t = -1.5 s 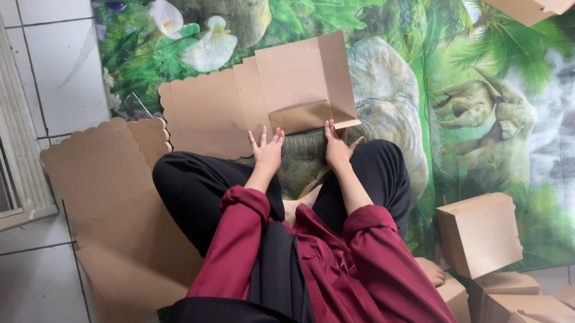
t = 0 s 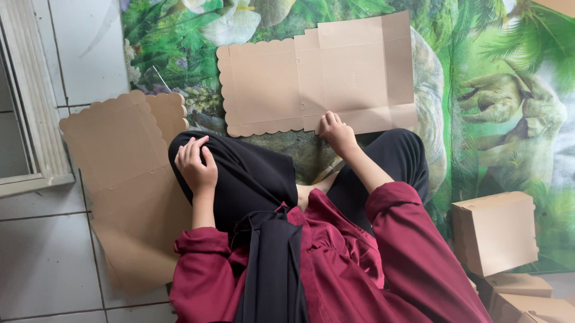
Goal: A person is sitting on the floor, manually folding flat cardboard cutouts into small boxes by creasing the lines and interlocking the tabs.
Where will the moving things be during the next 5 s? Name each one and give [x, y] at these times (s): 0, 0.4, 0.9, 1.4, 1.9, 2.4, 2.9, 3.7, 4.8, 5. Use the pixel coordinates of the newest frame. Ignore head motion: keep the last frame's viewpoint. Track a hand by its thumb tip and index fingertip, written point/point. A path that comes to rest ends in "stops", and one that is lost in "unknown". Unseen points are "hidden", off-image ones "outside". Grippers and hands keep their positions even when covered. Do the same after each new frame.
brown scalloped cardboard box cutout: [318, 79] [317, 80] [309, 82] [309, 81] [310, 78] [311, 80] [311, 83] [329, 76] stops
left hand: [205, 148]/[207, 138] [204, 149]/[207, 140] [300, 138]/[294, 123] [300, 121]/[294, 119] [305, 134]/[313, 117] [306, 138]/[312, 119] [294, 140]/[301, 121] [252, 133]/[260, 116] [266, 132]/[265, 135] [265, 130]/[264, 132]
right hand: [322, 138]/[326, 119] [325, 126]/[324, 123] [323, 121]/[321, 115] [315, 124]/[322, 114] [316, 120]/[329, 105] [323, 135]/[314, 118] [322, 144]/[314, 120] [349, 136]/[340, 110] [305, 127]/[302, 121] [308, 120]/[307, 120]

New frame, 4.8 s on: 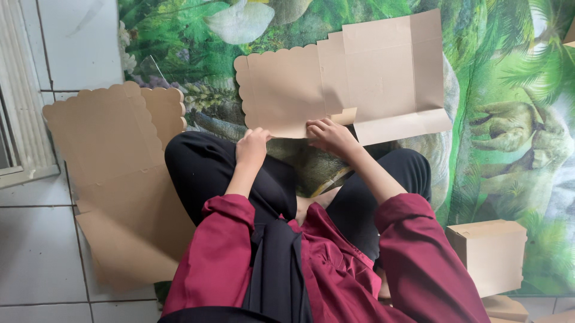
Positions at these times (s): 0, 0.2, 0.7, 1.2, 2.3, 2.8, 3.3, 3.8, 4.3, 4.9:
brown scalloped cardboard box cutout: [343, 79] [344, 79] [342, 77] [345, 77] [342, 80] [342, 74] [341, 64] [351, 67] [350, 66] [335, 70]
left hand: [271, 137]/[269, 139] [270, 134]/[268, 136] [284, 129]/[282, 128] [300, 141]/[308, 127] [276, 138]/[280, 122] [256, 141]/[259, 123] [255, 142]/[259, 124] [265, 151]/[275, 135] [258, 175]/[272, 182] [210, 189]/[225, 189]
right hand: [313, 136]/[310, 130] [317, 128]/[316, 128] [316, 128]/[315, 124] [310, 121]/[319, 118] [316, 154]/[306, 127] [319, 153]/[309, 124] [319, 146]/[315, 114] [327, 147]/[321, 131] [295, 119]/[309, 128] [345, 152]/[349, 122]

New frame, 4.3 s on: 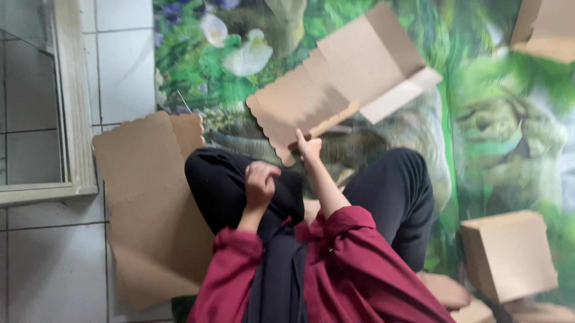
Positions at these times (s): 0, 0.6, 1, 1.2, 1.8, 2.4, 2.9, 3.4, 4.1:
brown scalloped cardboard box cutout: [340, 83] [324, 81] [300, 78] [300, 78] [300, 79] [296, 83] [297, 86] [297, 88] [301, 77]
left hand: [265, 170]/[278, 176] [224, 183]/[237, 182] [226, 182]/[238, 181] [227, 182]/[238, 180] [227, 179]/[240, 178] [229, 177]/[242, 176] [230, 175]/[243, 174] [231, 173]/[244, 172] [228, 177]/[240, 175]
right hand: [297, 131]/[312, 140] [342, 150]/[343, 124] [354, 132]/[360, 119] [364, 144]/[366, 133] [346, 158]/[354, 154] [333, 178]/[337, 158] [326, 185]/[322, 165] [327, 189]/[322, 163] [340, 159]/[340, 141]

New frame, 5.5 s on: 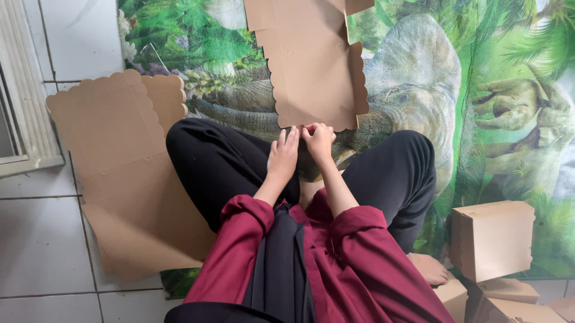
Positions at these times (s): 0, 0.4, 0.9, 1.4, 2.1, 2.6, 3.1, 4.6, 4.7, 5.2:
left hand: [290, 146]/[297, 131] [295, 146]/[298, 131] [320, 138]/[321, 131] [314, 137]/[316, 123] [315, 119]/[312, 115] [329, 140]/[330, 114] [325, 136]/[328, 112] [204, 141]/[208, 129] [200, 145]/[204, 134] [201, 141]/[203, 132]
right hand: [303, 130]/[306, 130] [321, 130]/[317, 126] [351, 135]/[348, 109] [350, 126]/[347, 120] [341, 114]/[350, 107] [337, 116]/[349, 104] [328, 134]/[337, 110] [279, 132]/[285, 117] [276, 133]/[288, 132] [337, 131]/[340, 132]

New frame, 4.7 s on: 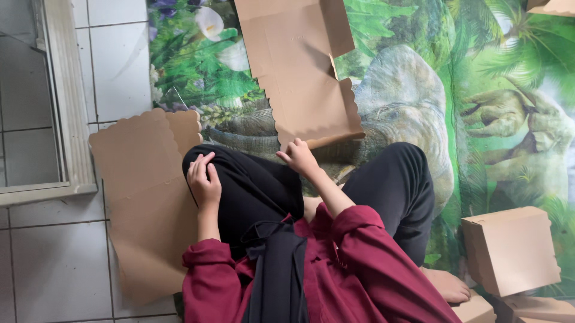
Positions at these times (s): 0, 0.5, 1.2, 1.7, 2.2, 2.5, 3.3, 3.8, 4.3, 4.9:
brown scalloped cardboard box cutout: [298, 65] [305, 77] [313, 70] [315, 63] [279, 102] [281, 104] [283, 98] [284, 102] stops
left hand: [210, 165]/[214, 155] [211, 161]/[212, 153] [211, 161]/[214, 153] [211, 161]/[215, 152] [291, 152]/[288, 137] [297, 139]/[297, 139] [299, 134]/[298, 131] [290, 158]/[300, 130] [322, 156]/[324, 137] [326, 130]/[324, 130]
right hand: [278, 154]/[289, 154] [333, 148]/[336, 150] [335, 133]/[335, 117] [346, 123]/[339, 114] [338, 140]/[323, 137] [341, 142]/[325, 139] [324, 150]/[325, 141] [331, 156]/[325, 137] [360, 153]/[358, 139] [356, 135]/[358, 134]

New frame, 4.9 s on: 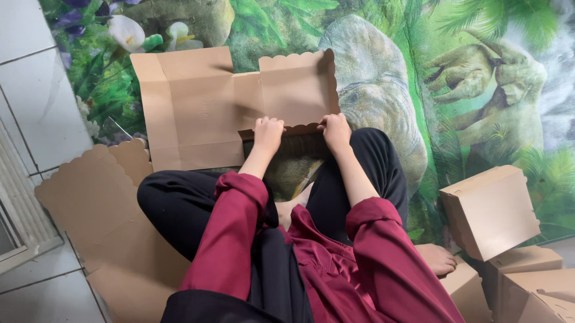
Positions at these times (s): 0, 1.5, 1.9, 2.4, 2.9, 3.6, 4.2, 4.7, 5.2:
brown scalloped cardboard box cutout: [237, 104] [239, 101] [241, 100] [238, 102] [237, 99] [302, 84] [306, 81] [296, 85] [285, 106]
left hand: [286, 128]/[284, 128] [297, 151]/[281, 129] [295, 146]/[281, 128] [256, 172]/[254, 170] [193, 192]/[197, 209] [194, 186]/[198, 202] [195, 186]/[197, 203] [201, 184]/[199, 196] [247, 168]/[249, 166]
right hand: [318, 127]/[320, 126] [321, 149]/[313, 129] [318, 144]/[314, 128] [311, 153]/[311, 128] [267, 143]/[262, 132] [311, 144]/[314, 132] [283, 137]/[280, 129] [276, 141]/[270, 137] [286, 161]/[273, 159]

